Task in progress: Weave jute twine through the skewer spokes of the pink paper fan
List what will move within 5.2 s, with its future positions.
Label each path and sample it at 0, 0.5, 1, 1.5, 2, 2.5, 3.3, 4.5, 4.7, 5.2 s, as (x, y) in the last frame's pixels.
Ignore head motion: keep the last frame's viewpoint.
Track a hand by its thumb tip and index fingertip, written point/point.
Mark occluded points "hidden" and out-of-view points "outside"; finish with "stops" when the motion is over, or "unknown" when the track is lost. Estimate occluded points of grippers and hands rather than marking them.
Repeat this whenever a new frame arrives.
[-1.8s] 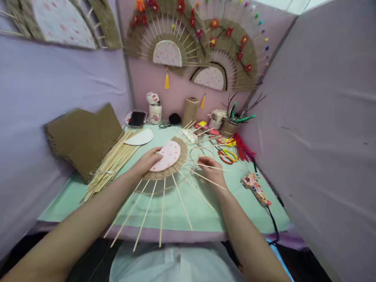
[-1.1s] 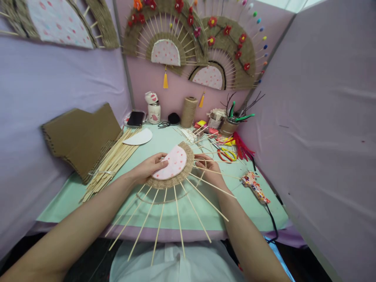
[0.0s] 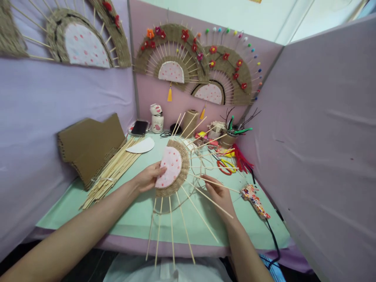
pink paper fan with skewer spokes: (174, 168) (172, 167) (170, 163) (174, 167) (188, 183) (188, 183) (187, 184) (187, 185) (187, 185) (192, 186)
floral patterned glue gun: (254, 201) (253, 196) (256, 190) (266, 174) (212, 170) (209, 171) (205, 171) (204, 172) (204, 172) (225, 172)
left hand: (168, 169)/(172, 165) (167, 167)/(171, 161) (166, 164)/(169, 157) (179, 172)/(174, 159) (199, 191)/(196, 182) (200, 192)/(196, 183) (200, 192)/(198, 184) (201, 193)/(198, 183) (201, 193)/(198, 184) (197, 191)/(194, 183)
right hand: (207, 184)/(203, 177) (250, 203)/(255, 196) (254, 194)/(253, 192) (250, 183)/(244, 179) (208, 173)/(201, 178) unknown

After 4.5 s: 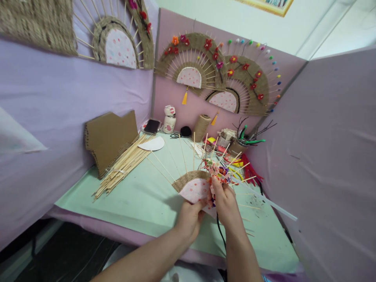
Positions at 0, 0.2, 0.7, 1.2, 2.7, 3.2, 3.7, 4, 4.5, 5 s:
pink paper fan with skewer spokes: (196, 188) (196, 188) (200, 189) (179, 159) hidden (167, 179) (166, 176) (167, 176) (168, 179) (169, 181)
floral patterned glue gun: (218, 176) (218, 176) (240, 179) (264, 201) (257, 209) stops
loose jute twine strand: (218, 175) (218, 175) (218, 175) (218, 175) (210, 183) (209, 183) (208, 179) (206, 179) (211, 183) (211, 187)
left hand: (210, 198)/(207, 188) (209, 198)/(206, 188) (206, 196)/(202, 187) (177, 157)/(178, 154) unknown
right hand: (214, 178)/(211, 195) (213, 178)/(210, 193) (236, 180)/(226, 185) (258, 200)/(260, 204) (208, 178)/(205, 180) (207, 179)/(205, 180) (207, 177)/(207, 172) (207, 176)/(206, 176) (207, 179)/(204, 174) (205, 180)/(201, 178)

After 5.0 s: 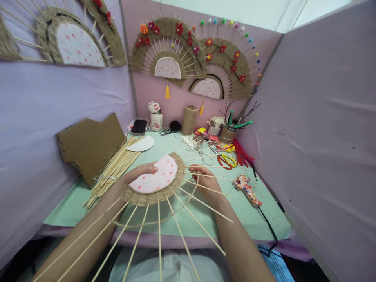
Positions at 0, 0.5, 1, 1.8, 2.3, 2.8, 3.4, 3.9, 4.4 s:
right hand: (195, 171)/(192, 170) (197, 172)/(198, 172) (196, 172)/(198, 175) (195, 173)/(197, 176) (197, 171)/(197, 173) (204, 164)/(203, 164) (204, 164)/(201, 165) (196, 169)/(198, 163) (194, 171)/(195, 166)

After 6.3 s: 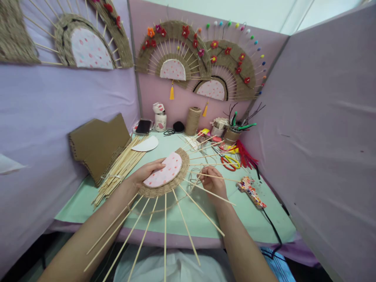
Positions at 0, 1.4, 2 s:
left hand: (166, 167)/(172, 159) (177, 168)/(183, 165) (173, 166)/(178, 162)
right hand: (208, 169)/(205, 172) (196, 174)/(191, 171) (253, 195)/(263, 188)

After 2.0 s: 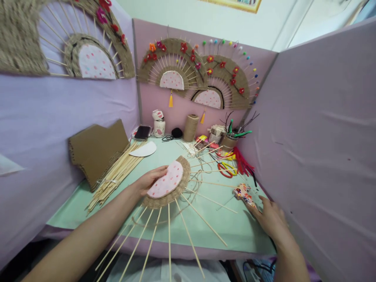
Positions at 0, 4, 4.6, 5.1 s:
pink paper fan with skewer spokes: (169, 183) hidden (161, 180) (164, 181)
floral patterned glue gun: (245, 195) (201, 166) (201, 166) (231, 171)
right hand: (249, 202)/(259, 196) (194, 171)/(193, 173) (195, 171)/(194, 174) (223, 176)/(225, 175)

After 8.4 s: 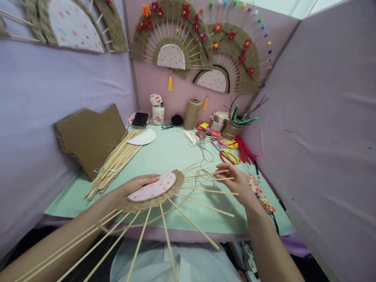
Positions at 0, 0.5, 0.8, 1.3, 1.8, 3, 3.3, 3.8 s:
pink paper fan with skewer spokes: (155, 190) (153, 193) (152, 195) (166, 175) (168, 178) (166, 171) (167, 173) (168, 176)
loose jute twine strand: (205, 176) (207, 179) (207, 179) (207, 167) (204, 169) (201, 169) stops
right hand: (216, 175)/(218, 169) (229, 174)/(224, 171) (235, 171)/(233, 170) (210, 157)/(207, 158) (200, 162)/(197, 163) unknown

